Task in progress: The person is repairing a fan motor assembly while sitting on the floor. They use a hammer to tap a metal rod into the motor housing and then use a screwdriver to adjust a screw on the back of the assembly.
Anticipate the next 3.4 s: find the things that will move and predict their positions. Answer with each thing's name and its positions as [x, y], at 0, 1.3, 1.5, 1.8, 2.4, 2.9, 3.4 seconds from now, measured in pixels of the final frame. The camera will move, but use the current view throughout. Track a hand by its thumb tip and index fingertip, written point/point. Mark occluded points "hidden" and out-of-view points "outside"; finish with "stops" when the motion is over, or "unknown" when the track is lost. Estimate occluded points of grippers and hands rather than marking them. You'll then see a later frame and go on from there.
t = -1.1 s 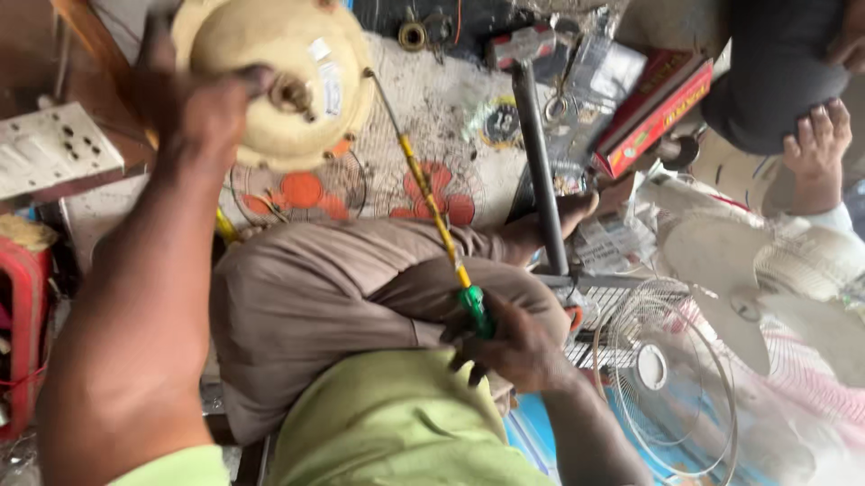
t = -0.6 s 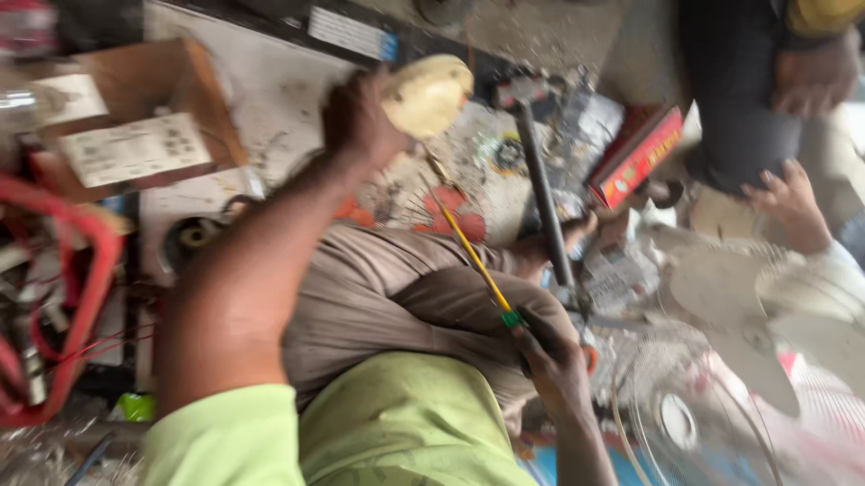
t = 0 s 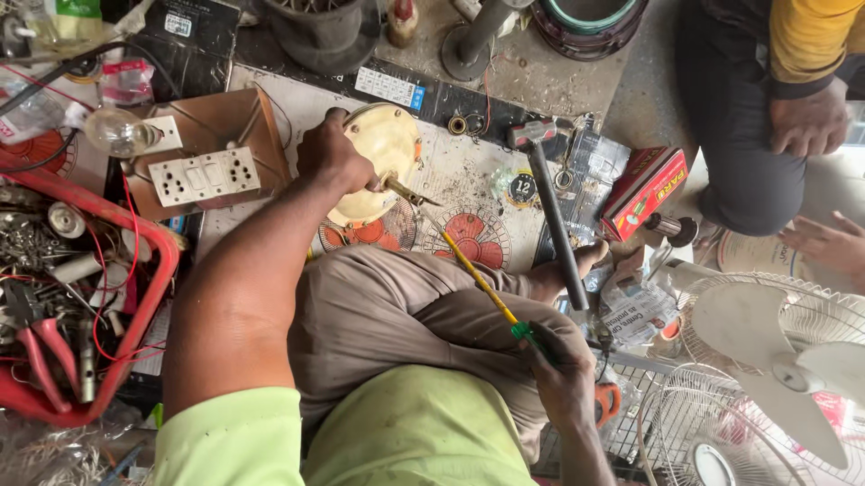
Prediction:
cream round fan motor housing: [372, 162] [393, 154] [395, 155] [392, 154] [372, 155] [367, 157] [365, 160]
long screwdriver with yellow shaft and green handle: [484, 285] [474, 277] [476, 273] [473, 275] [463, 289] [478, 280] [476, 282]
left hand: [378, 181]/[346, 123] [384, 176]/[366, 109] [385, 177]/[366, 111] [383, 175]/[363, 109] [369, 167]/[338, 109] [368, 171]/[333, 125] [368, 171]/[323, 115]
right hand: [528, 345]/[531, 326] [526, 325]/[521, 313] [532, 316]/[525, 305] [527, 323]/[522, 312] [503, 347]/[505, 328] [524, 345]/[526, 322] [521, 350]/[523, 329]

